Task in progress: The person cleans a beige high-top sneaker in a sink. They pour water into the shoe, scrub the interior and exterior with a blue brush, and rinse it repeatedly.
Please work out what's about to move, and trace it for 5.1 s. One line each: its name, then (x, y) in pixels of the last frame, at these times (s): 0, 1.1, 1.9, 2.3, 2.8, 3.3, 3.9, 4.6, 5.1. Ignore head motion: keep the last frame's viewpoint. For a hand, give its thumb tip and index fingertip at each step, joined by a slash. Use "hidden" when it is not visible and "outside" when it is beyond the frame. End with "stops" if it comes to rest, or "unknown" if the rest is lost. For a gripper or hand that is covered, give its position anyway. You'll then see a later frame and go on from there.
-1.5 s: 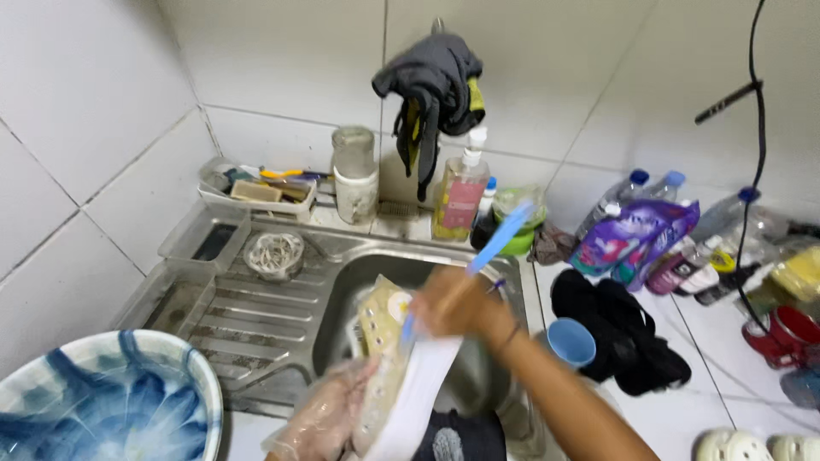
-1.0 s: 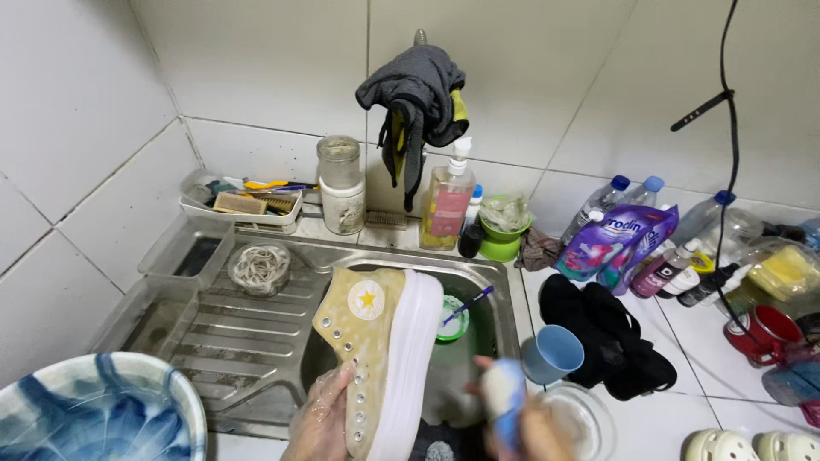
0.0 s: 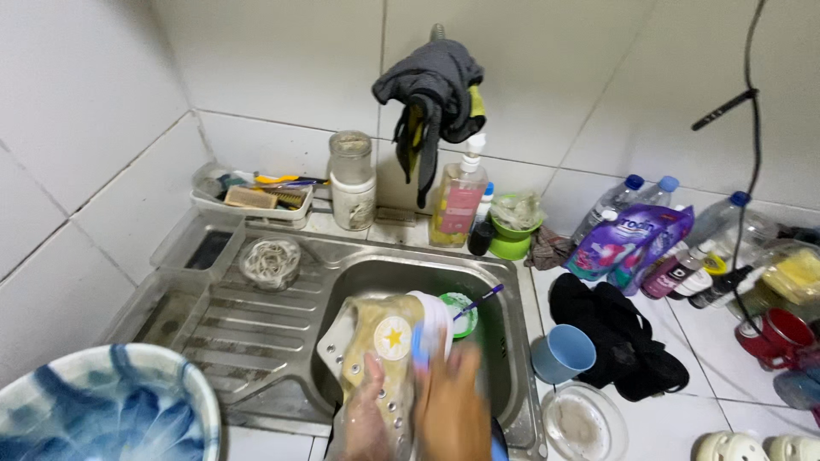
beige high-top sneaker: (387, 361) (372, 359) (371, 357) (370, 373) (388, 358) (371, 353) (378, 377) (409, 446) (402, 419)
blue scrub brush: (433, 365) (428, 379) (431, 376) (431, 376) (382, 429) (392, 430) (454, 367) (423, 344) (410, 359)
left hand: (365, 360)/(375, 366) (355, 348)/(386, 341) (349, 338)/(382, 325) (350, 345)/(384, 330) (337, 339)/(369, 325) (322, 337)/(361, 312) (349, 364)/(381, 348) (353, 349)/(413, 360) (390, 359)/(409, 359)
right hand: (418, 383)/(438, 338) (396, 365)/(415, 329) (372, 372)/(388, 325) (371, 355)/(387, 312) (376, 421)/(380, 374) (380, 428)/(402, 393) (410, 343)/(422, 317) (426, 351)/(414, 358) (423, 365)/(408, 390)

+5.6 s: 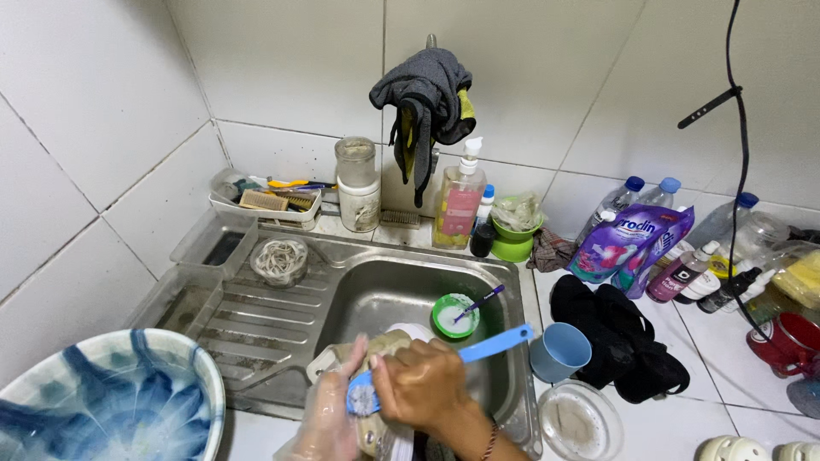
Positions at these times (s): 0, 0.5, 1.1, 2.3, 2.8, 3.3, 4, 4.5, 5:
beige high-top sneaker: (379, 391) (383, 397) (402, 409) (391, 380) (396, 390) (393, 359) (374, 346) (372, 363) (373, 356)
blue scrub brush: (442, 361) (454, 334) (472, 312) (470, 334) (454, 336) (451, 355) (419, 398) (439, 372) (402, 387)
left hand: (361, 344)/(391, 349) (360, 355)/(386, 365) (408, 393)/(412, 390) (402, 397)/(412, 368) (372, 347)/(400, 358) (355, 331)/(401, 338) (354, 348)/(378, 342) (347, 348)/(387, 339) (341, 345)/(375, 335)
right hand: (402, 356)/(413, 374) (413, 323)/(433, 359) (416, 329)/(456, 352) (424, 337)/(450, 367) (404, 356)/(425, 373) (405, 377)/(428, 389) (386, 393)/(389, 344) (403, 350)/(410, 312) (400, 383)/(405, 354)

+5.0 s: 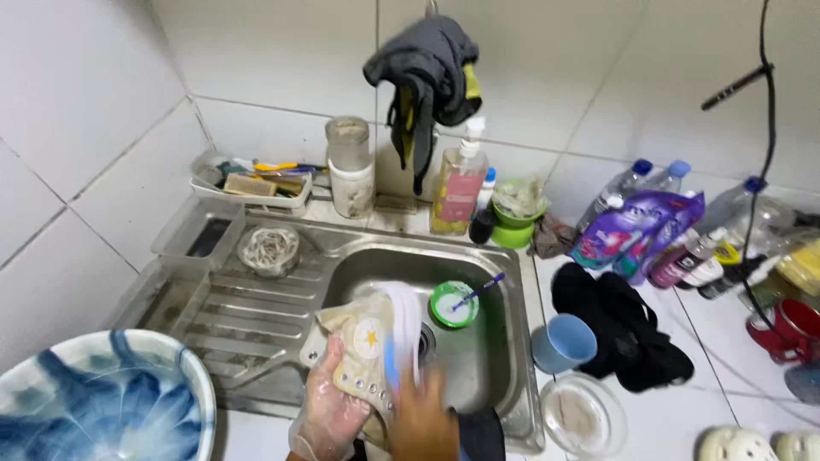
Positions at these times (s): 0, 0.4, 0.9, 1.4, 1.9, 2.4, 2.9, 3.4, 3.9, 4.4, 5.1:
beige high-top sneaker: (369, 352) (366, 345) (376, 343) (385, 338) (378, 350) (377, 350) (374, 368) (338, 366) (348, 432) (378, 428) (376, 417)
blue scrub brush: (401, 384) (401, 398) (427, 398) (428, 412) (395, 424) (399, 428) (401, 435) (458, 404) (428, 382) outside outside
left hand: (334, 342)/(371, 329) (326, 337)/(365, 321) (355, 338)/(392, 333) (347, 326)/(389, 326) (338, 331)/(384, 324) (334, 327)/(371, 313) (342, 338)/(356, 311) (257, 341)/(306, 310) (300, 384)/(346, 375) (434, 440)/(397, 384) (358, 446)/(382, 412)
right hand: (399, 379)/(404, 349) (403, 407)/(406, 375) (383, 381)/(387, 360) (382, 397)/(383, 357) (397, 436)/(409, 410) (412, 434)/(388, 423) (401, 453)/(413, 421) (433, 428)/(449, 403) (417, 394)/(424, 367) outside outside

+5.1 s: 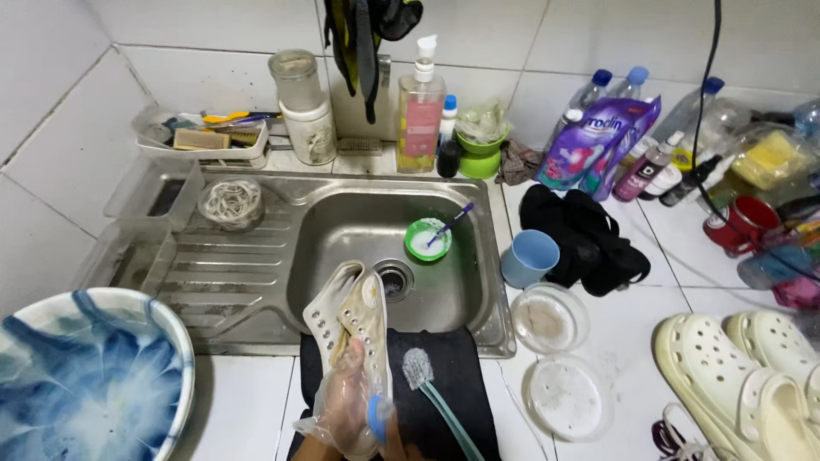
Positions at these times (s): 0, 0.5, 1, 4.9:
blue scrub brush: (379, 420) (381, 383) (393, 427) (370, 345)
left hand: (338, 365)/(361, 336) (369, 358)/(373, 344) (355, 345)/(367, 344) (355, 353)/(356, 338)
right hand: (373, 413)/(389, 405) (379, 401)/(388, 368) (377, 427)/(401, 396) (360, 341)/(372, 310)

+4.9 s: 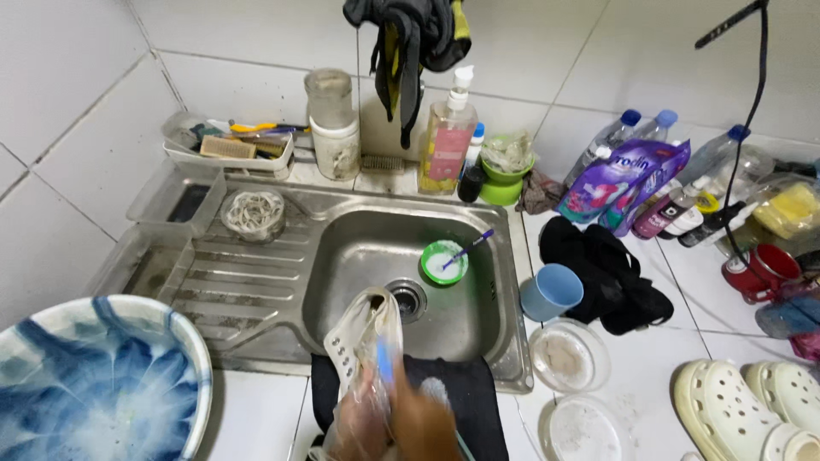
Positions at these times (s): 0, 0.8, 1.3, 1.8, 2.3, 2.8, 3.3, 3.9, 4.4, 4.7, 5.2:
beige high-top sneaker: (366, 359) (368, 361) (367, 360) (376, 354) (371, 358) (375, 354) (382, 353) (390, 383) (394, 379) (391, 370) (394, 382)
blue scrub brush: (391, 374) (399, 379) (400, 361) (393, 372) (398, 334) (400, 336) (391, 374) (433, 328) (434, 329) (419, 368) (435, 308)
left hand: (368, 377)/(370, 362) (361, 368)/(397, 372) (361, 365)/(394, 354) (361, 325)/(391, 339) (366, 342)/(394, 344) (364, 338)/(390, 339) (363, 335)/(384, 351) (415, 315)/(418, 316) (418, 305)/(420, 323) (400, 312)/(413, 320) (405, 322)/(415, 327)
right hand: (382, 369)/(393, 337) (389, 383)/(400, 344) (395, 379)/(405, 346) (387, 385)/(401, 345) (383, 351)/(397, 314) (384, 357)/(402, 320) (378, 387)/(390, 346) (432, 347)/(429, 325) (432, 347)/(430, 320) (412, 389)/(424, 352) (436, 325)/(429, 307)

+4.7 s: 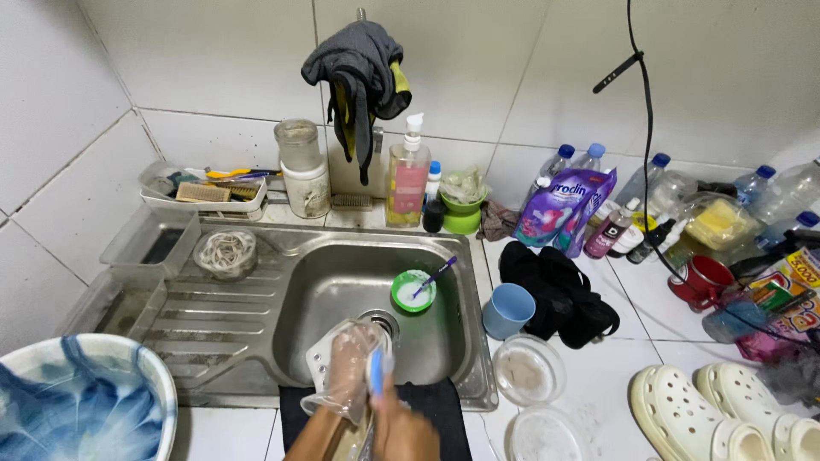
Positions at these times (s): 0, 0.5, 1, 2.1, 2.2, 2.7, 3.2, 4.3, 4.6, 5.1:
beige high-top sneaker: (356, 391) (356, 399) (351, 369) (354, 373) (355, 373) (354, 379) (351, 383) (313, 347) (327, 319) (336, 318)
blue scrub brush: (381, 384) (394, 326) (369, 386) (396, 370) (396, 380) (390, 372) (447, 419) hidden hidden hidden
light blue plastic cup: (509, 311) (509, 311) (509, 311) (509, 311) (509, 311) (509, 311) (509, 311) (373, 268) (27, 425) outside
left hand: (363, 333)/(376, 341) (366, 341)/(375, 345) (344, 369)/(353, 359) (339, 366)/(366, 355) (338, 366)/(366, 354) (336, 367)/(367, 358) (359, 351)/(368, 339) (279, 330)/(302, 313) (236, 366)/(248, 345) (214, 419)/(194, 406)
right hand: (374, 405)/(386, 369) (395, 341)/(389, 326) (366, 406)/(378, 372) (398, 382)/(399, 366) (396, 393)/(399, 376) (392, 400)/(395, 371) (439, 444)/(454, 405) (351, 296)/(396, 239) (51, 449)/outside outside

